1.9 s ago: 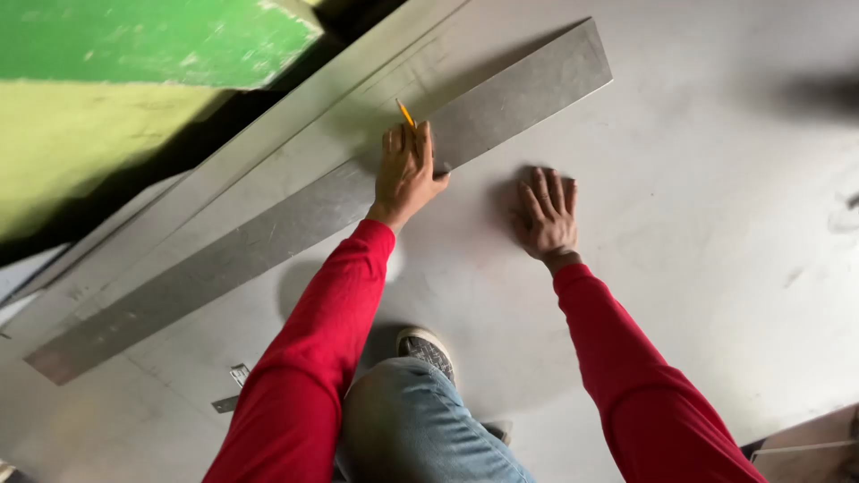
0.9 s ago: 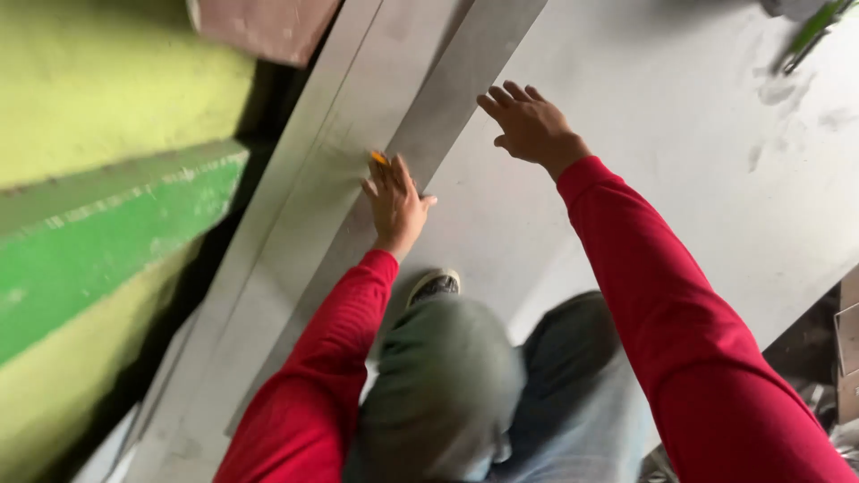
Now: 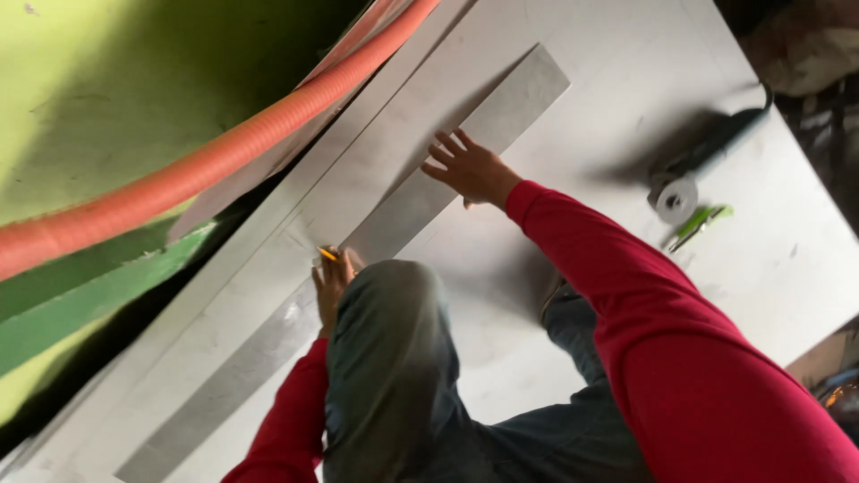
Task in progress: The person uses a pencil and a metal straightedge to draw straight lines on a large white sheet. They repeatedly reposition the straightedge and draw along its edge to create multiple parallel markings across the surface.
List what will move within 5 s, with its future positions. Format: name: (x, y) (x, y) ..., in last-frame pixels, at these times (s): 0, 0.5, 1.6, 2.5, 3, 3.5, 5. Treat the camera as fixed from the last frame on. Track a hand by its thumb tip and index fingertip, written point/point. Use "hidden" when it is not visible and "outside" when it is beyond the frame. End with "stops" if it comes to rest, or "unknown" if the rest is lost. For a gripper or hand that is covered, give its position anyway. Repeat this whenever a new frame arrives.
long metal straightedge: (352, 258) (361, 250) (450, 135) (446, 94) (443, 109) (465, 139) (484, 162)
yellow pencil: (329, 255) (328, 256) (345, 215) (335, 186) (338, 192) (353, 222) (380, 232)
left hand: (360, 273)/(343, 248) (374, 289)/(340, 249) (394, 238)/(359, 205) (392, 202)/(342, 179) (393, 209)/(350, 180) (411, 232)/(365, 211) (431, 250)/(387, 227)
right hand: (472, 208)/(424, 167) (468, 182)/(430, 166) (574, 53)/outside (556, 22)/outside (557, 25)/outside (572, 85)/(551, 19) (581, 106)/(565, 48)

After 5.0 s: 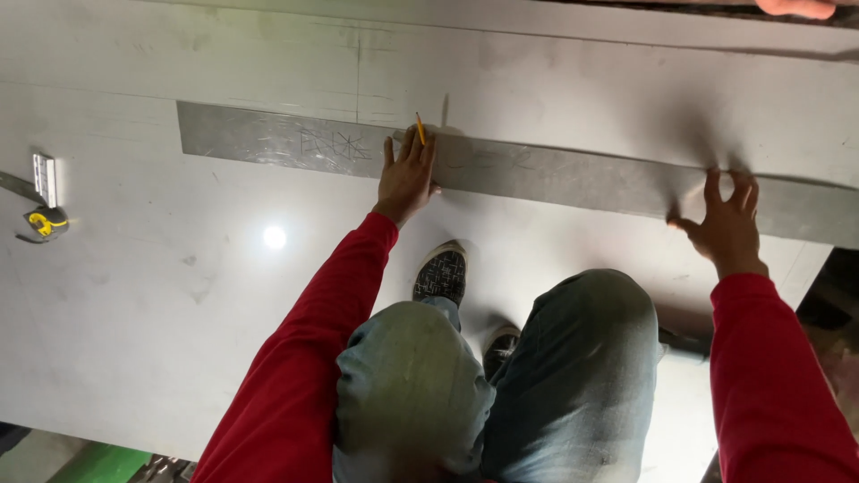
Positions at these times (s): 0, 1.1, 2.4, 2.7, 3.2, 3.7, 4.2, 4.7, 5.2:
long metal straightedge: (557, 176) (539, 169) (532, 166) (543, 167) (549, 165) (550, 165) (553, 164) stops
yellow pencil: (421, 130) (394, 125) (388, 127) (392, 124) stops
left hand: (438, 191)/(432, 132) (405, 182)/(405, 129) (409, 180)/(408, 131) (405, 179)/(409, 127) stops
right hand: (668, 221)/(712, 168) (667, 215)/(712, 159) (665, 209)/(705, 158) (665, 217)/(704, 160) (669, 211)/(706, 154) (668, 211)/(711, 154) (673, 208)/(713, 153) (689, 211)/(754, 157) (702, 212)/(751, 157)

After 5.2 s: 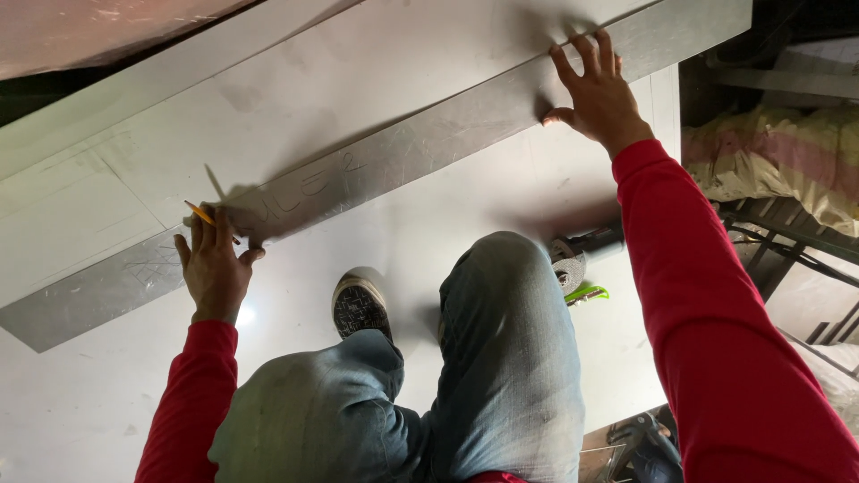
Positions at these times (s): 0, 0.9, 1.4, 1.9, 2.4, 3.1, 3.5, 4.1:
long metal straightedge: (387, 160) (368, 163) (371, 166) (377, 167) (388, 159) (408, 147) (437, 148) (445, 135)
yellow pencil: (203, 215) (202, 212) (216, 210) (219, 211) (205, 218) (416, 124) (577, 52) (643, 13)
left hand: (261, 253)/(220, 210) (252, 245)/(218, 201) (264, 247)/(225, 206) (268, 249)/(230, 209) (260, 255)/(222, 208) (313, 180)/(303, 165) (579, 52)/(582, 47) (650, 10)/(635, 15)
right hand: (544, 122)/(552, 49) (534, 119)/(544, 44) (533, 124)/(546, 52) (535, 125)/(550, 53) (532, 126)/(545, 50) (500, 124)/(561, 48) (501, 125)/(563, 56) (516, 106)/(552, 60)

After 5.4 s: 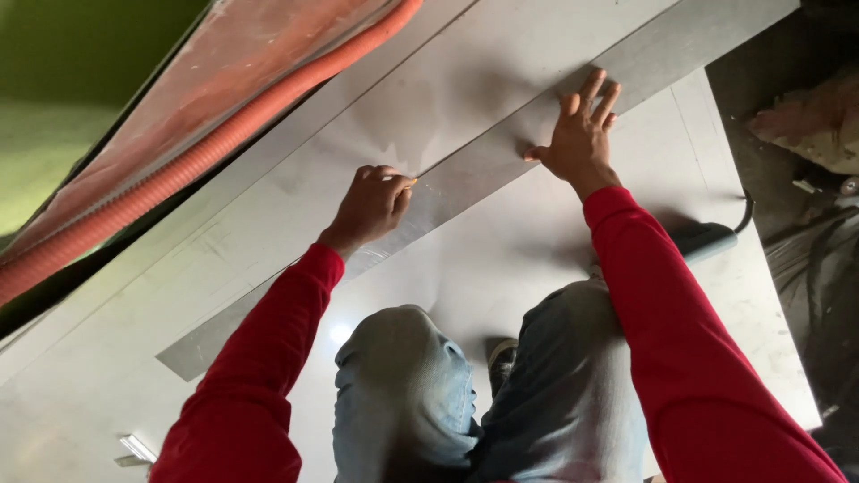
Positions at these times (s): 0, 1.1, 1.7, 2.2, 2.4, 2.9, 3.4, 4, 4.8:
long metal straightedge: (463, 178) (453, 184) (453, 187) (441, 192) (428, 204) (422, 207) (423, 205) (443, 190) (400, 223)
yellow pencil: (403, 180) (401, 217) (400, 186) (336, 235) (282, 274) (225, 309) (370, 212) (324, 247) (270, 287)
left hand: (406, 191)/(414, 183) (401, 248)/(406, 232) (408, 184)/(415, 179) (341, 240)/(346, 231) (287, 275)/(292, 266) (226, 308)/(229, 301) (376, 214)/(378, 219) (347, 244)/(325, 227) (330, 299)/(273, 279)
right hand: (523, 156)/(571, 100) (405, 218)/(430, 191) (400, 234)/(428, 193) (390, 236)/(429, 190) (385, 238)/(424, 192) (385, 235)/(427, 190) (388, 235)/(428, 188) (386, 241)/(428, 186) (541, 182)/(509, 108)

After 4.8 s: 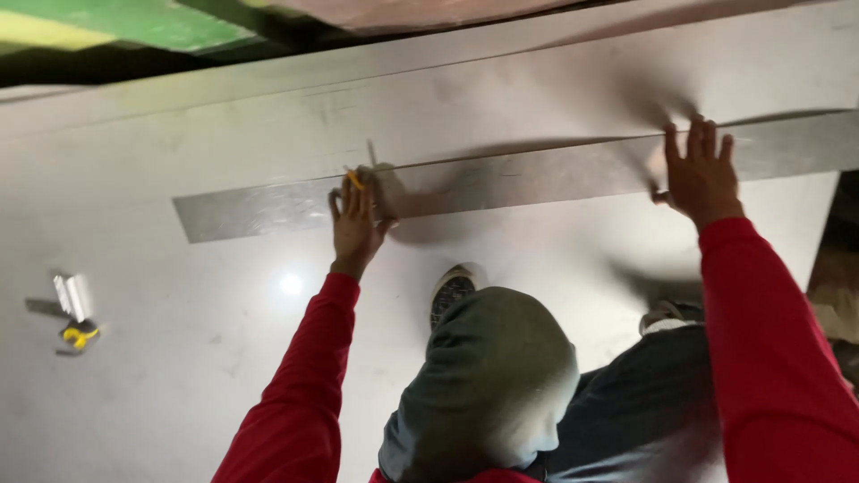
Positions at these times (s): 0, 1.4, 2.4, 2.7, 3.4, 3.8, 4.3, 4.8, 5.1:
long metal straightedge: (517, 178) (516, 171) (532, 171) (533, 171) (535, 170) (511, 173) (517, 172) (518, 169) (535, 165)
left hand: (400, 221)/(367, 172) (399, 216)/(376, 165) (400, 220)/(379, 173) (400, 220)/(378, 172) (398, 220)/(375, 168) (395, 220)/(380, 175) (396, 217)/(374, 168) (395, 216)/(392, 185) (399, 216)/(380, 165)
right hand: (652, 202)/(670, 123) (662, 188)/(667, 123) (659, 189)/(677, 117) (659, 187)/(676, 116) (658, 187)/(673, 116) (656, 184)/(665, 115) (662, 186)/(675, 119) (660, 183)/(674, 113) (654, 183)/(754, 116)

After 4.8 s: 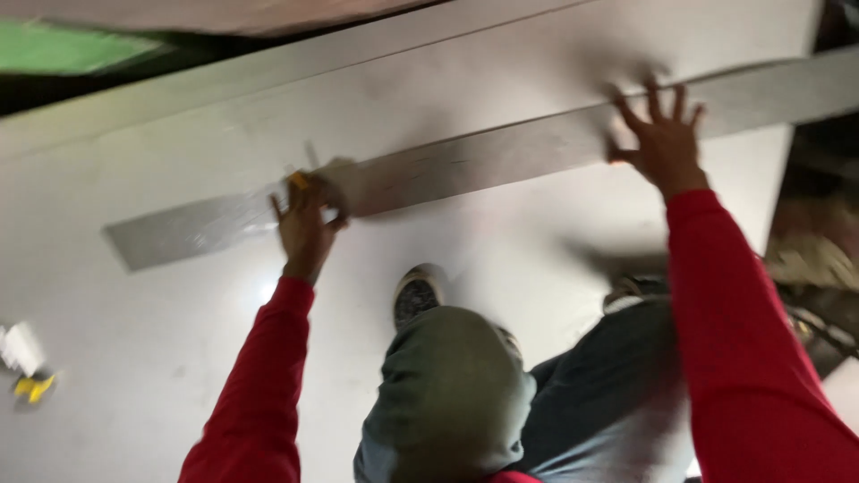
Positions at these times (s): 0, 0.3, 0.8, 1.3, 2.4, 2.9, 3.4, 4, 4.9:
long metal straightedge: (463, 164) (480, 157) (503, 153) (532, 161) (540, 154) (533, 146) (522, 148) (489, 156) (491, 161)
yellow pencil: (299, 181) (298, 177) (497, 128) (732, 70) (697, 79) (553, 107) (375, 186) (375, 184) (260, 190)
left hand: (344, 225)/(335, 194) (347, 225)/(318, 175) (437, 172)/(425, 143) (737, 72)/(738, 73) (690, 79)/(687, 82) (543, 135)/(562, 117) (397, 215)/(386, 182) (390, 214)/(389, 185) (258, 192)/(264, 187)
right hand: (609, 162)/(613, 89) (604, 163)/(696, 84) (589, 166)/(674, 90) (584, 171)/(661, 102) (582, 167)/(665, 94) (587, 164)/(673, 90) (601, 160)/(687, 87) (435, 225)/(401, 197) (400, 244)/(388, 202)

